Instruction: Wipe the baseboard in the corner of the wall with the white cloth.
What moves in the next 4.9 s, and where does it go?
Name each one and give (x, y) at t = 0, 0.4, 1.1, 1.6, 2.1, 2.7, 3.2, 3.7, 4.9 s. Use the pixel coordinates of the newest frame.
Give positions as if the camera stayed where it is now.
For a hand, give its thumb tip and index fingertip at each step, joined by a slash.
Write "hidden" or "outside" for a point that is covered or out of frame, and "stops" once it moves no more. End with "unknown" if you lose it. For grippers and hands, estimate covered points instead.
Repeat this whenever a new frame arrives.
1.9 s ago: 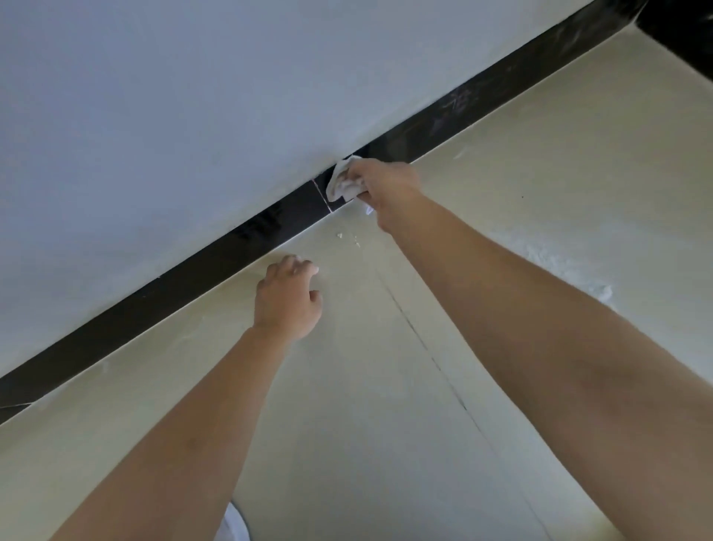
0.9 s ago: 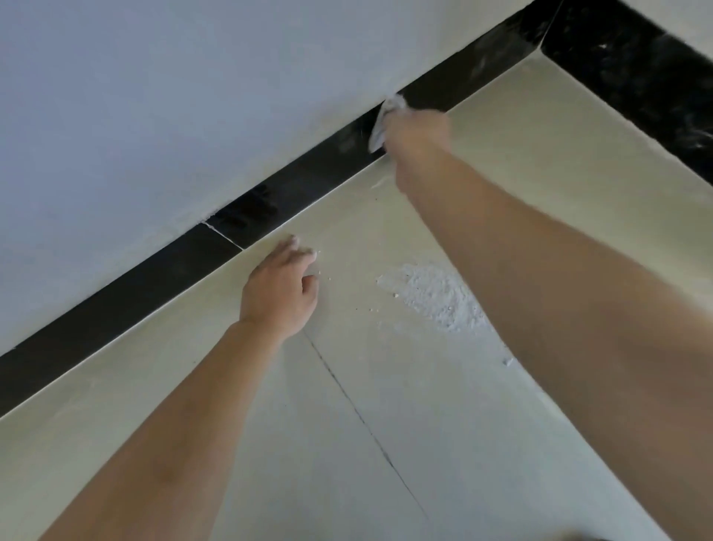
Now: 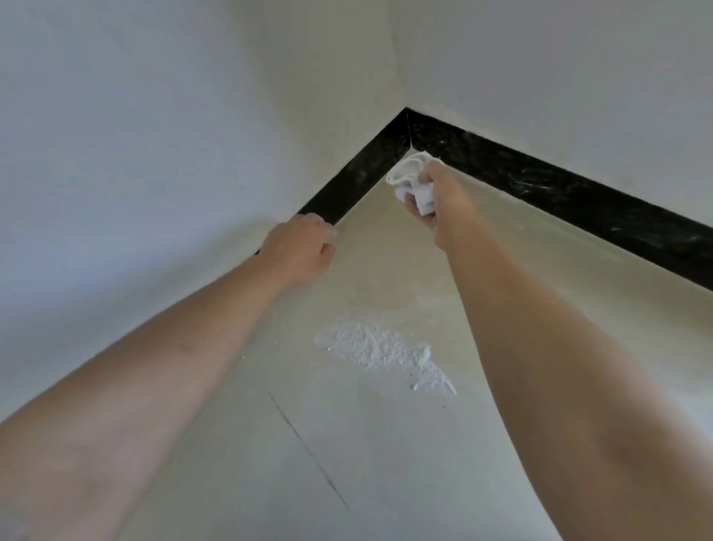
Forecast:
white cloth: (412, 182) (444, 202) (340, 200) (351, 192) (322, 204) (355, 183) (371, 174) (398, 133) hidden
left hand: (322, 241)/(329, 239) (366, 251)/(366, 244) (364, 284)/(365, 234) (366, 284)/(367, 233) (366, 283)/(367, 236) (366, 286)/(368, 234) (388, 241)/(383, 213) stops
right hand: (419, 178)/(417, 177) (448, 197)/(444, 202) (346, 198)/(343, 197) (348, 186)/(349, 189) (315, 210)/(319, 207) (359, 183)/(355, 181) (373, 182)/(370, 178) (394, 137)/(390, 141) unknown

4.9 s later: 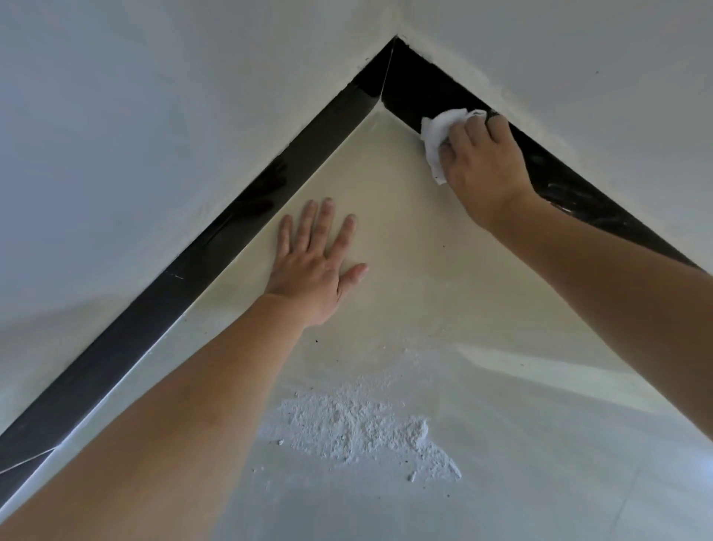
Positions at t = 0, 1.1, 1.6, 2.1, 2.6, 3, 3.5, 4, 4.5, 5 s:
white cloth: hidden hidden (596, 239) (518, 183) (673, 298) (557, 194) (558, 216) (508, 157) (707, 341) (684, 303)
left hand: (364, 260)/(349, 209) (364, 260)/(351, 210) (370, 256)/(360, 209) (450, 290)/(453, 245) (481, 302)/(481, 268) (489, 304)/(487, 281) (413, 259)/(410, 236) (412, 265)/(422, 228) (504, 316)/(498, 277) (566, 365)/(559, 329)

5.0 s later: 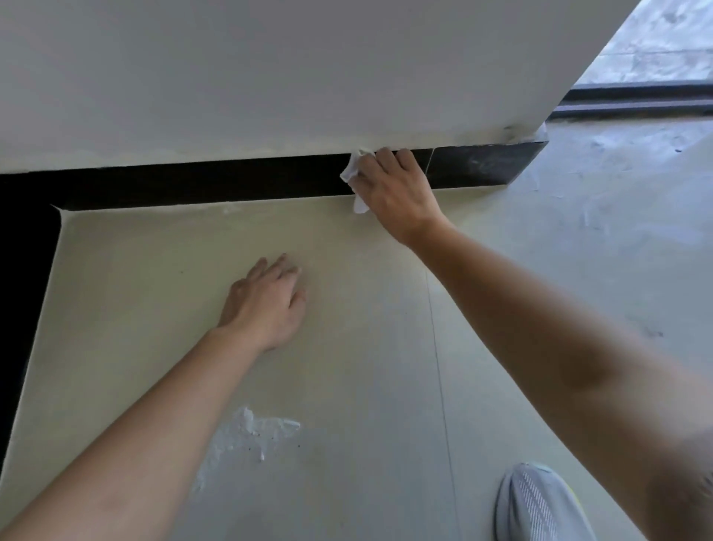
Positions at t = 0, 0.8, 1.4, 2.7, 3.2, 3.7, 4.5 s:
white cloth: (356, 176) (341, 186) (410, 171) (508, 171) (577, 159) (546, 161) (549, 180)
left hand: (303, 286)/(298, 262) (342, 271)/(344, 255) (353, 275)/(344, 260) (420, 256)/(411, 236) (428, 247)/(416, 235) (468, 236)/(457, 235) (486, 234)/(472, 216)
right hand: (389, 210)/(368, 184) (353, 187)/(351, 177) (428, 159)/(429, 171) (509, 180)/(505, 172) (573, 166)/(580, 156) (538, 160)/(543, 157) (559, 189)/(547, 184)

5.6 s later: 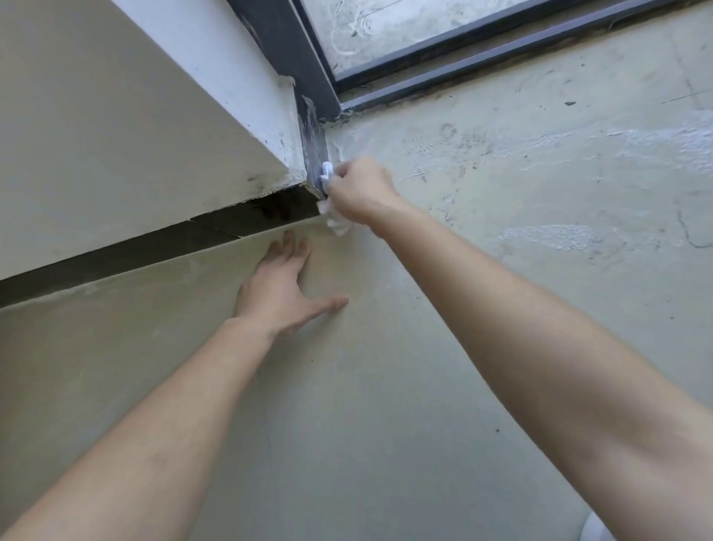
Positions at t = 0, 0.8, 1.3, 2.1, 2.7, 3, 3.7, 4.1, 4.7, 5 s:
white cloth: (331, 200) (324, 146) (326, 141) (327, 175) (349, 156) (353, 207) (352, 159) (319, 167) (312, 215) (254, 241)
left hand: (345, 296)/(304, 230) (345, 303)/(301, 229) (345, 303)/(303, 227) (350, 304)/(309, 223) (348, 304)/(309, 223) (349, 305)/(310, 224) (343, 304)/(307, 237) (297, 295)/(279, 273) (274, 298)/(274, 279) (252, 321)/(253, 303)
right hand: (339, 173)/(331, 191) (325, 129)/(309, 131) (321, 118)/(317, 118) (317, 143)/(320, 163) (345, 131)/(347, 146) (344, 185)/(351, 194) (362, 145)/(351, 139) (313, 152)/(314, 174) (320, 214)/(296, 222) (256, 222)/(262, 219)

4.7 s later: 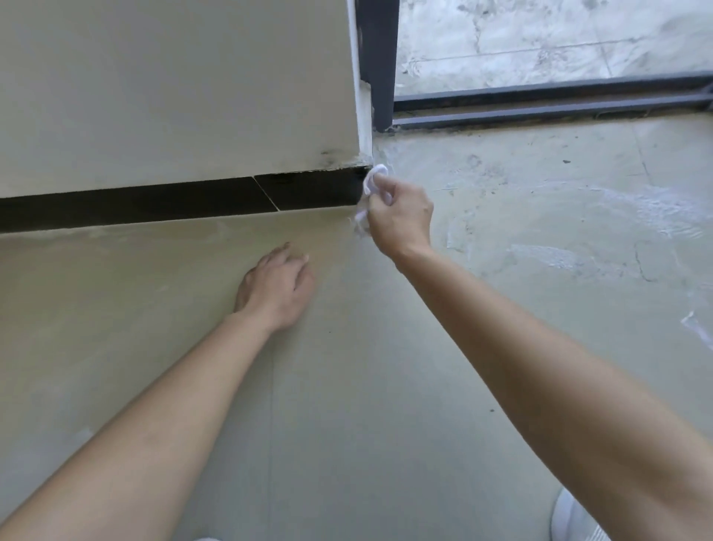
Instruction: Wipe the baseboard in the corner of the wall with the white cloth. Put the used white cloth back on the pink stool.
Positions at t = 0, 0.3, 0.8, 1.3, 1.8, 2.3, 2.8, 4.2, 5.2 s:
white cloth: (371, 194) (316, 205) (284, 223) (362, 220) hidden hidden hidden hidden hidden
left hand: (309, 266)/(305, 253) (282, 284)/(279, 272) (282, 284)/(281, 288) (269, 288)/(265, 294) unknown
right hand: (378, 195)/(355, 197) (324, 188)/(329, 188) (292, 216)/(295, 208) (366, 212)/(382, 202) unknown

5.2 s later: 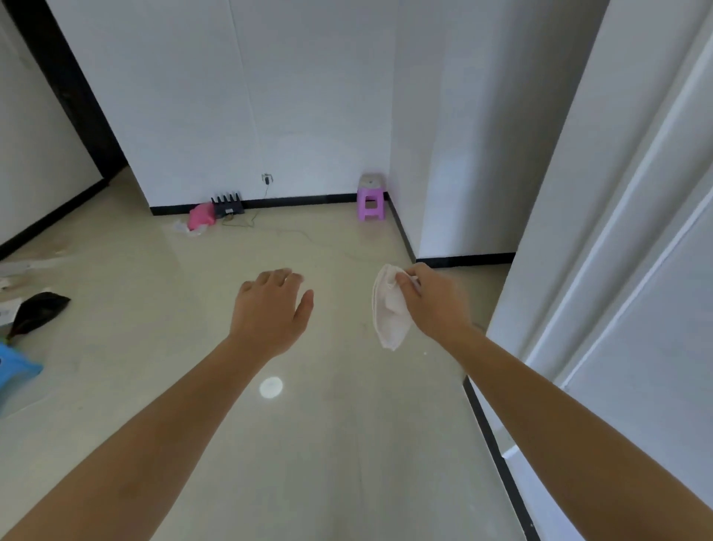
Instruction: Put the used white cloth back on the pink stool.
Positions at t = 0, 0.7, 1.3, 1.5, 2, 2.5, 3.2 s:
white cloth: (391, 307) (364, 186) (355, 149) (353, 138) (370, 131) (370, 123) (378, 154)
left hand: (306, 293)/(298, 280) (331, 175)/(327, 174) (334, 135)/(330, 135) (331, 126)/(328, 127) (356, 120)/(354, 122) (355, 116)/(354, 117) (363, 154)/(363, 156)
right hand: (401, 273)/(403, 278) (367, 167)/(372, 175) (357, 137)/(359, 143) (355, 129)/(355, 134) (369, 127)/(372, 128) (371, 117)/(373, 121) (381, 152)/(381, 154)

